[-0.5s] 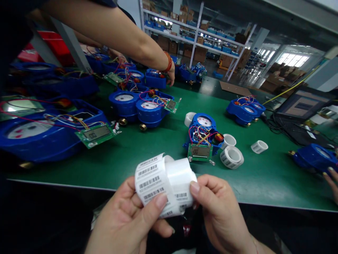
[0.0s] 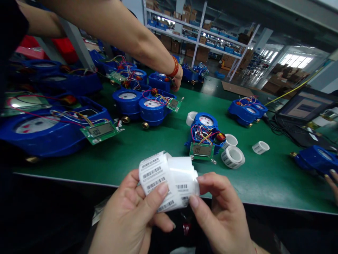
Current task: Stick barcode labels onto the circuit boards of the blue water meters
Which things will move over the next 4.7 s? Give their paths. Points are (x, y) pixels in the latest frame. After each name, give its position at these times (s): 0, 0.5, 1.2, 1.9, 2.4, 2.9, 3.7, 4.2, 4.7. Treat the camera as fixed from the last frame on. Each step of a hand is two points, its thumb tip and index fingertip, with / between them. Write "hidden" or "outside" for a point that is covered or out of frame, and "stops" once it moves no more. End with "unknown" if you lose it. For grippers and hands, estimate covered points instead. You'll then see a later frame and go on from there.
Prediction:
large barcode label roll: (168, 183) (166, 183) (159, 177) (165, 174) (155, 172) (135, 147) (143, 137) stops
barcode label: hidden hidden hidden hidden (180, 185) (243, 169) (241, 128) (250, 104) (255, 112)
green circuit board with display: (202, 150) (202, 150) (202, 150) (202, 150) (202, 150) (202, 150) (202, 144) (212, 125) (219, 122)
left hand: (174, 179)/(160, 169) (174, 185)/(155, 174) (175, 186)/(137, 162) unknown
right hand: (194, 202)/(197, 185) (198, 198)/(190, 186) (198, 194)/(187, 191) (192, 191)/(181, 188) (195, 190)/(187, 192) (216, 178)/(250, 179) (214, 155)/(245, 134) (229, 126)/(246, 115) (245, 135)/(260, 122)

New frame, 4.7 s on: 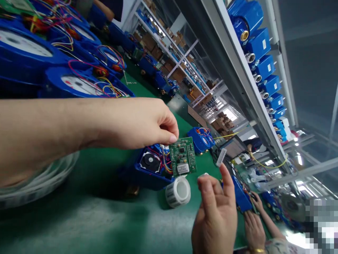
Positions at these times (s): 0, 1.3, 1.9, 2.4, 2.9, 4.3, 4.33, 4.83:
barcode label: (221, 157) (179, 203) (154, 191) (142, 198) (208, 227) (156, 179) (156, 179) (160, 178)
green circuit board with display: (183, 156) (187, 146) (175, 137) (163, 135) (160, 131) (166, 132) stops
left hand: (173, 137)/(172, 143) (176, 134)/(172, 136) (157, 141)/(155, 138) (159, 132)/(148, 135) (147, 132)/(148, 132) (152, 133)/(151, 137) stops
right hand: (208, 184)/(223, 168) (186, 202)/(186, 204) (162, 202)/(160, 206) (124, 212)/(158, 184) (149, 224)/(186, 209) (160, 188)/(163, 192) (160, 187)/(163, 191) (155, 180)/(181, 176)

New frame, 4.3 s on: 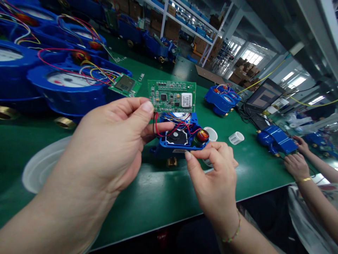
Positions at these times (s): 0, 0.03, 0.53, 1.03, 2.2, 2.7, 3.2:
barcode label: (180, 151) (180, 150) (184, 149) (187, 149) hidden hidden hidden
blue water meter: (180, 135) (180, 135) (180, 135) (180, 135) (166, 125) (189, 119) (214, 111)
green circuit board with display: (172, 97) (172, 96) (171, 97) (187, 138) (161, 159) (184, 155) (215, 149)
small barcode label roll: (236, 138) (236, 138) (236, 138) (236, 138) (235, 133) (176, 109) hidden
left hand: (156, 104)/(156, 108) (156, 104)/(156, 108) (156, 105)/(155, 107) (168, 136)/(170, 133) (155, 133)/(160, 127) unknown
right hand: (189, 155)/(193, 157) (188, 154)/(193, 157) (181, 149)/(207, 139) (205, 146)/(206, 138) (231, 127)/(231, 122) (198, 102)/(196, 99) (249, 123)/(228, 119)

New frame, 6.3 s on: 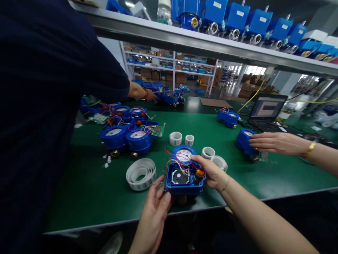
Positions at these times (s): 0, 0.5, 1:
left hand: (168, 188)/(164, 175) (160, 183)/(151, 173) (158, 171)/(156, 168)
right hand: (189, 156)/(185, 163) (192, 163)/(193, 149) (162, 177)/(149, 152)

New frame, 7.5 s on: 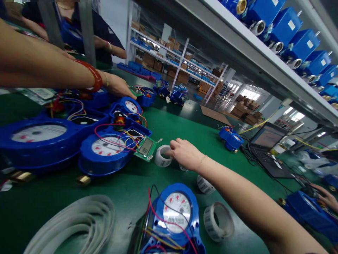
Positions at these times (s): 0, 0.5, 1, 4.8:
medium barcode label roll: (164, 156) (173, 170) hidden hidden
right hand: (173, 158)/(172, 156) (184, 176)/(188, 179) unknown

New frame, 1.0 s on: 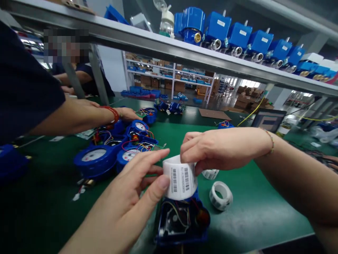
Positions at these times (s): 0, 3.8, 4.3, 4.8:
barcode label: hidden outside (219, 177) (146, 151)
right hand: (192, 175)/(198, 183) outside outside/(215, 209) (150, 227)/(146, 166)

